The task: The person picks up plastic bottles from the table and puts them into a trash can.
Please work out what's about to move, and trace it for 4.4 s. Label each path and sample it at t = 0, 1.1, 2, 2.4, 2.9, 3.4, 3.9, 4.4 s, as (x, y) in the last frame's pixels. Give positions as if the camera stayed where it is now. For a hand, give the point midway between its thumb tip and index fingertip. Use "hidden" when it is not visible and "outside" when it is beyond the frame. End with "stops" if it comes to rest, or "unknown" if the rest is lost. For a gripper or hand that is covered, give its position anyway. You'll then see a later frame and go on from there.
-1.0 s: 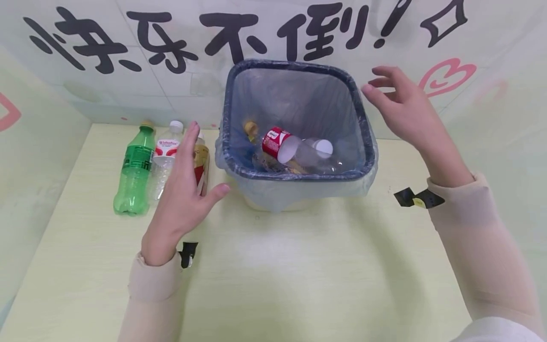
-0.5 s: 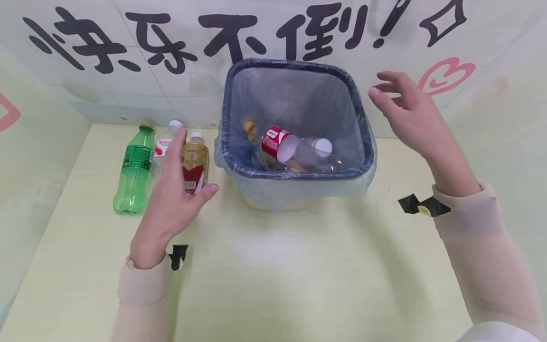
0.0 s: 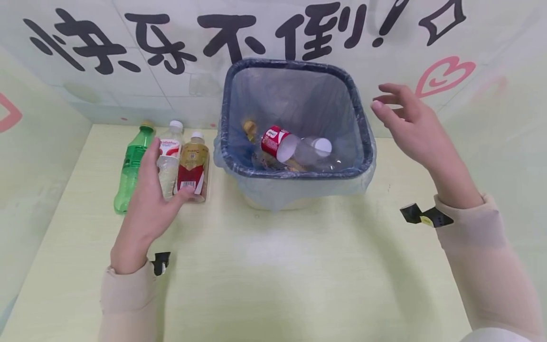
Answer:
green soda bottle: (132, 166) (132, 166) (133, 166) (127, 163) (131, 162) (110, 143) (111, 125) (132, 103)
left hand: (169, 161) (120, 168) (119, 168) (116, 163) (121, 155) (99, 134) (94, 116) (115, 93)
right hand: (367, 95) (359, 118) (352, 126) stops

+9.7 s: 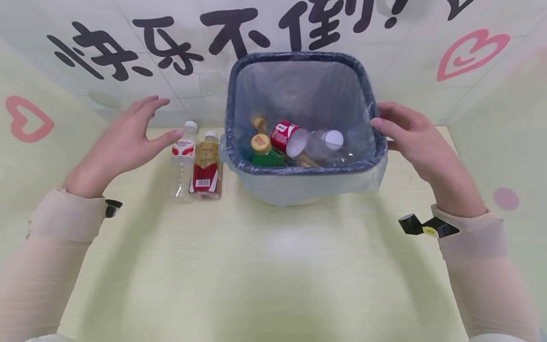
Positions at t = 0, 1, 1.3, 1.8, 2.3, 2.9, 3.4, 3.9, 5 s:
clear water bottle with red and white label: (182, 162) (182, 162) (182, 162) (184, 160) (181, 157) (172, 153) (154, 123) (162, 95) (258, 33)
left hand: (166, 113) (166, 138) (171, 144) (179, 151) (172, 154) (163, 149) (145, 123) (150, 95) (237, 34)

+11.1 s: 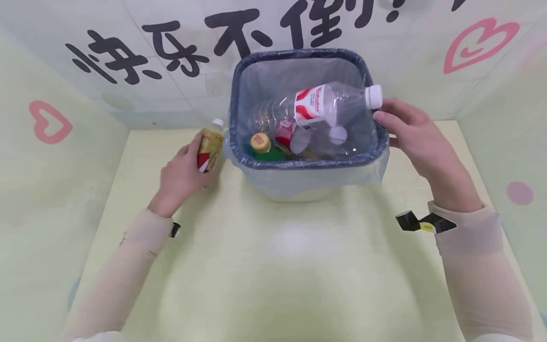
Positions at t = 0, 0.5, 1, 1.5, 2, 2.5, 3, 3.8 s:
tea bottle with gold and red label: (209, 150) (179, 116) (173, 102) (171, 81) (174, 62) (194, 50) (212, 46) (247, 39)
left hand: (199, 151) (170, 121) (161, 106) (155, 83) (160, 66) (180, 54) (193, 52) (222, 45)

